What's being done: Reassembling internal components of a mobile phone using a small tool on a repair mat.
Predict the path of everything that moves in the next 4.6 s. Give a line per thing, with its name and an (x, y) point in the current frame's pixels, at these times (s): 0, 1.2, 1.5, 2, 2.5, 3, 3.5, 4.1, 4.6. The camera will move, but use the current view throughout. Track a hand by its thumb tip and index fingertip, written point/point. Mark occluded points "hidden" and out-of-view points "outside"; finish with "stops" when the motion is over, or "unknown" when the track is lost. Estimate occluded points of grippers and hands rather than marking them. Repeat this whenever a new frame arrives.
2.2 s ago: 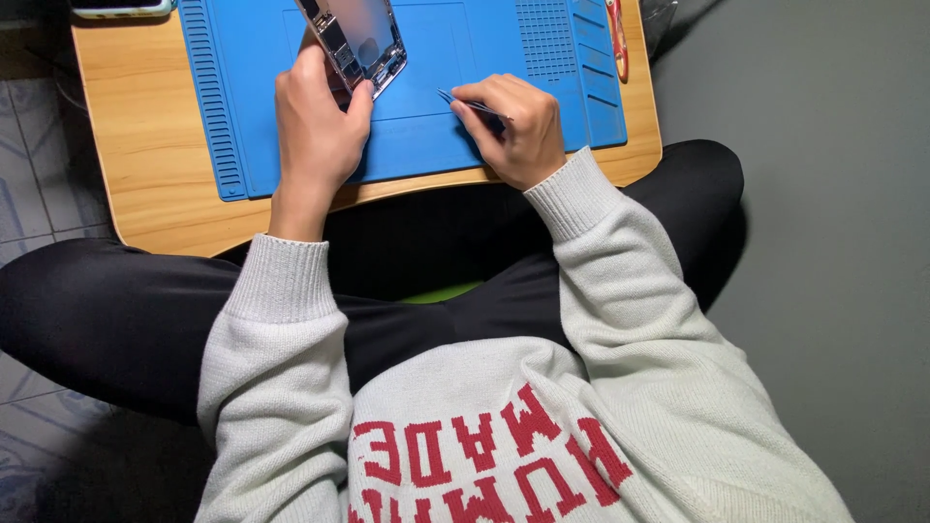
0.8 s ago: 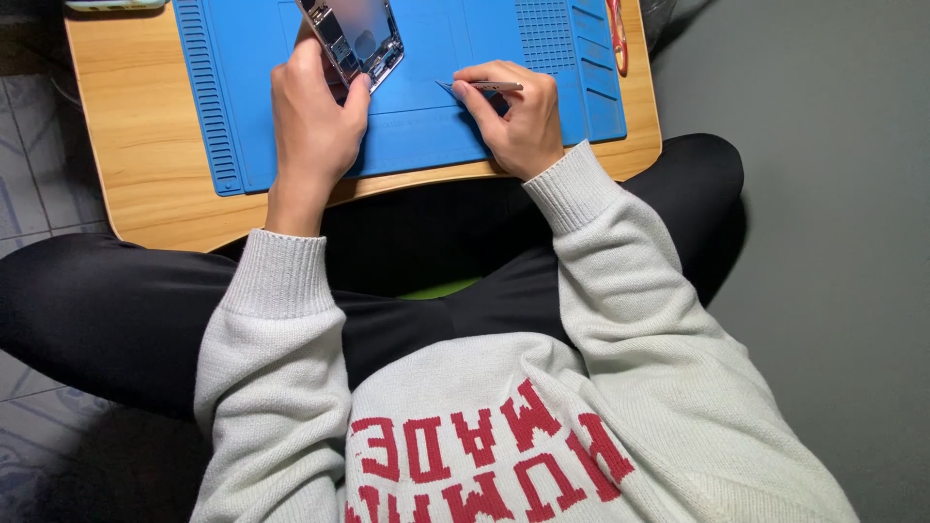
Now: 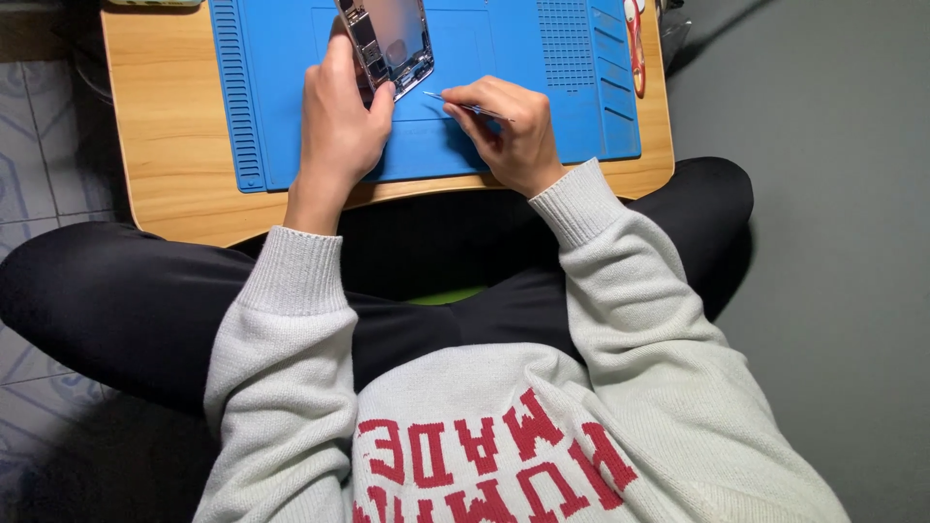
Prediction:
metal tweezers: (468, 106) (447, 107) (448, 104) (446, 104) (464, 100) (581, 18) hidden hidden hidden
right hand: (443, 106)/(443, 101) (421, 105)/(420, 102) (424, 104)/(423, 100) (422, 104)/(421, 102) (432, 100)/(432, 91) (573, 24)/(575, 7) (626, 0)/(663, 36) (590, 13)/(606, 26) (586, 9)/(585, 10)

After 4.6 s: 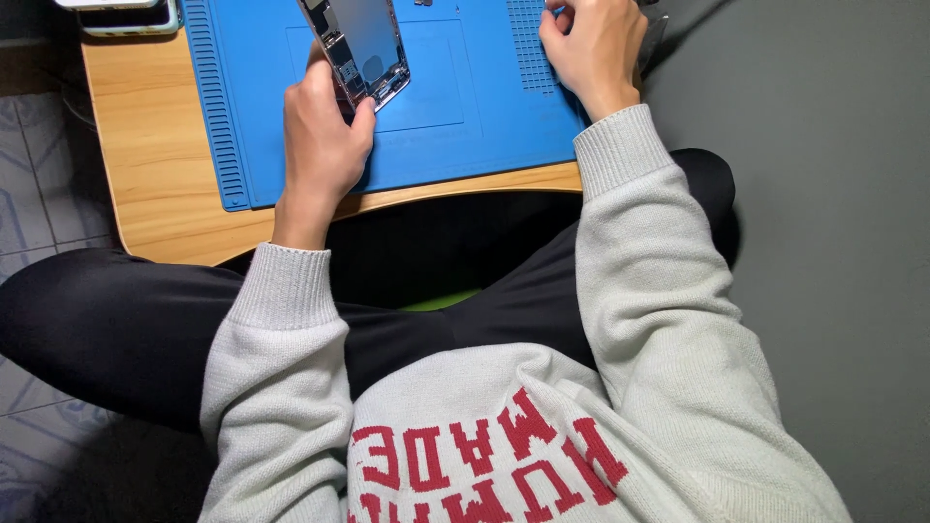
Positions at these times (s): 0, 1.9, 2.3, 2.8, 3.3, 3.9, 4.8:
small blue screwdriver: hidden hidden (455, 52) (427, 48) (422, 45) (430, 49) (424, 60)
left hand: (367, 96)/(355, 76) (375, 102)/(355, 98) (376, 100)/(358, 97) (376, 100)/(359, 100) (376, 98)/(358, 97) (377, 98)/(361, 90) (379, 97)/(371, 74)
right hand: (556, 9)/(554, 10) outside (453, 37)/(460, 39) (420, 51)/(431, 27) (420, 74)/(428, 20) (422, 71)/(443, 25) (413, 75)/(432, 39)

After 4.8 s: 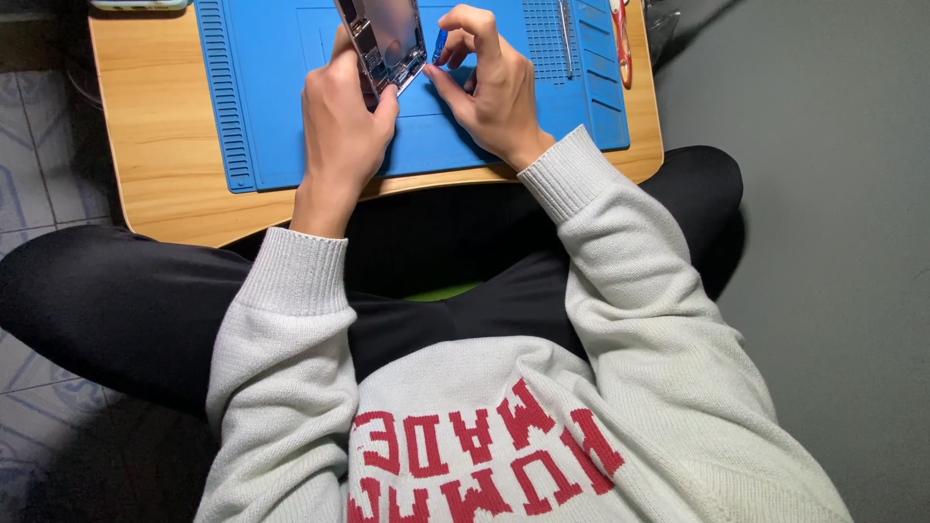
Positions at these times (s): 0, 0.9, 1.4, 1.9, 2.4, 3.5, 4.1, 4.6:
opened phone chassis: (382, 26) (385, 31) (386, 35) (383, 34) (381, 36) (384, 41) stops
small blue screwdriver: (439, 48) (439, 53) (439, 50) (440, 40) (429, 40) (424, 52) (421, 52) (416, 54)
left hand: (391, 85)/(384, 61) (390, 86)/(381, 69) (390, 86)/(380, 60) (389, 86)/(367, 83) stops
right hand: (426, 64)/(448, 27) (428, 64)/(447, 31) (427, 63)/(446, 29) (431, 66)/(448, 17) (410, 68)/(441, 25) (406, 75)/(434, 33) (407, 74)/(432, 37) (407, 76)/(425, 37)

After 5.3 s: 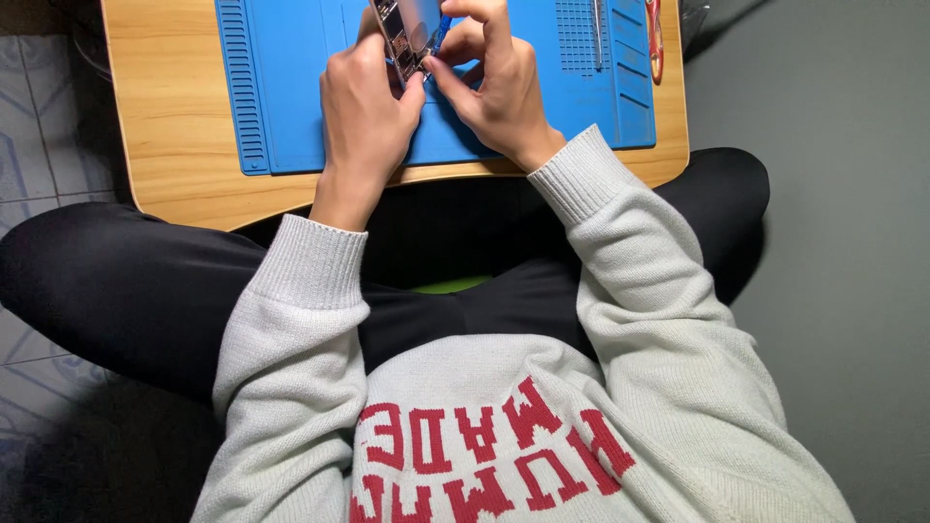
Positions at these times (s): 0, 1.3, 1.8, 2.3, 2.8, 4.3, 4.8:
opened phone chassis: (405, 23) (400, 1) outside outside outside (402, 1) (402, 4)
left hand: (415, 68)/(396, 60) (416, 73)/(398, 57) (416, 74)/(399, 50) (415, 75)/(394, 67) (415, 77)/(396, 36) (413, 77)/(400, 45) (413, 77)/(399, 35)
right hand: (429, 58)/(449, 12) (424, 31)/(440, 22) (430, 31)/(437, 31) (427, 28)/(441, 30) (423, 33)/(441, 37) (423, 40)/(422, 15) (422, 33)/(427, 18)

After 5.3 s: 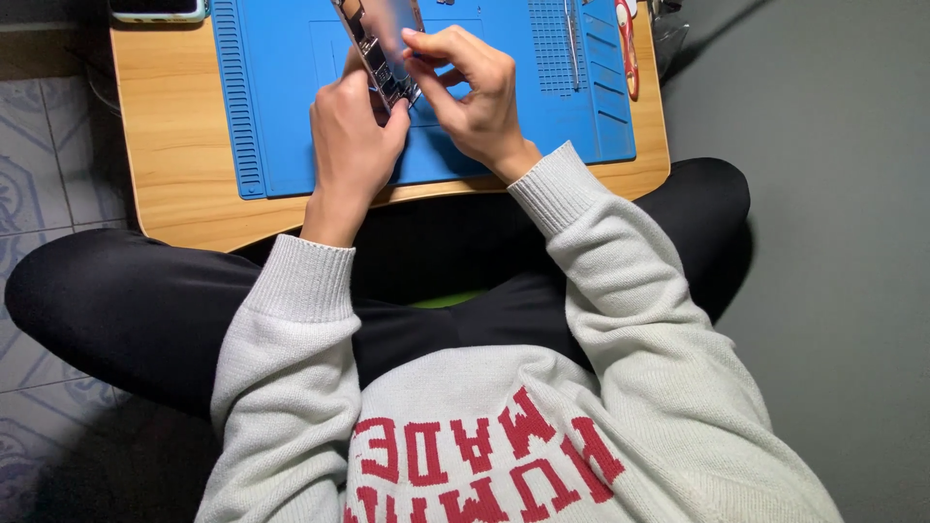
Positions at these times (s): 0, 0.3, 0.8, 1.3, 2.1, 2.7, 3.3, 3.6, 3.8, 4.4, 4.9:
opened phone chassis: (381, 35) (366, 30) (340, 17) (373, 71) (430, 83) (399, 139) (417, 103) (427, 102) (425, 103) stops
small blue screwdriver: (408, 55) (416, 60) (475, 64) (497, 70) (505, 66) (470, 107) (484, 92) (486, 92) (481, 91) (486, 1) outside
left hand: (401, 100)/(381, 96) (398, 89)/(381, 84) (398, 71)/(378, 63) (404, 80)/(381, 55) (431, 104)/(427, 132) (375, 63)/(383, 73) (390, 75)/(351, 25) (415, 110)/(384, 53) (417, 116)/(389, 66) (423, 90)/(399, 44) (392, 92)/(405, 50)
right hand: (408, 60)/(405, 43) (409, 66)/(409, 39) (453, 64)/(450, 62) (460, 54)/(458, 64) (462, 47)/(468, 11) (421, 110)/(423, 74) (437, 93)/(445, 84) (443, 90)/(455, 85) (441, 88)/(457, 87) outside outside

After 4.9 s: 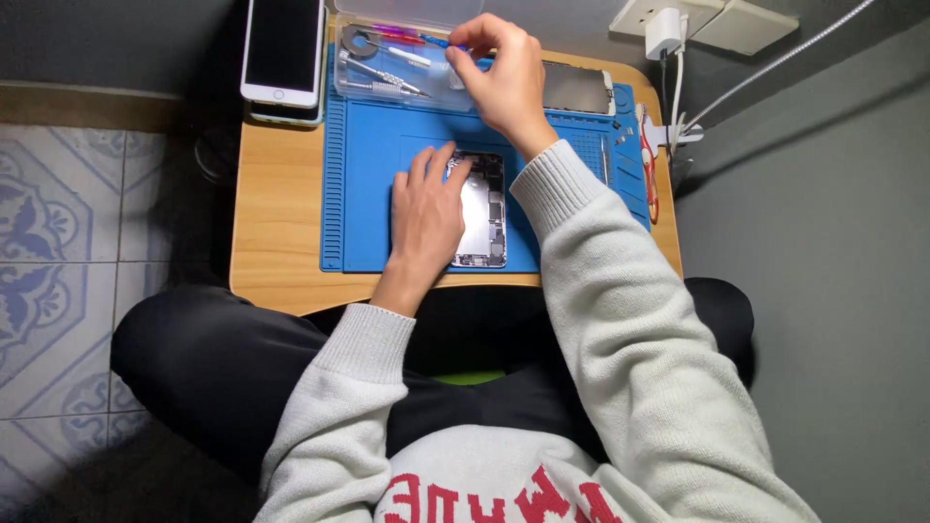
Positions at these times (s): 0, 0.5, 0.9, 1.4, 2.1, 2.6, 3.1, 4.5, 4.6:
metal tweezers: (604, 160) (604, 160) hidden hidden (581, 152) (548, 125) (512, 132) (536, 181) (538, 184)
small blue screwdriver: (440, 44) (405, 60) stops
left hand: (452, 194)/(469, 163) (459, 192)/(468, 165) (454, 195)/(473, 162) (453, 198)/(473, 165) (459, 200)/(469, 171) (463, 196)/(472, 165) (465, 197)/(478, 163) (489, 168)/(486, 169) (496, 174)/(495, 177)
right hand: (452, 48)/(453, 46) (414, 67)/(412, 59) (540, 94)/(546, 95) (598, 143)/(593, 141) (556, 137)/(535, 136) (531, 120)/(522, 122) (500, 124)/(498, 123) (525, 180)/(525, 174) (528, 188)/(529, 181)

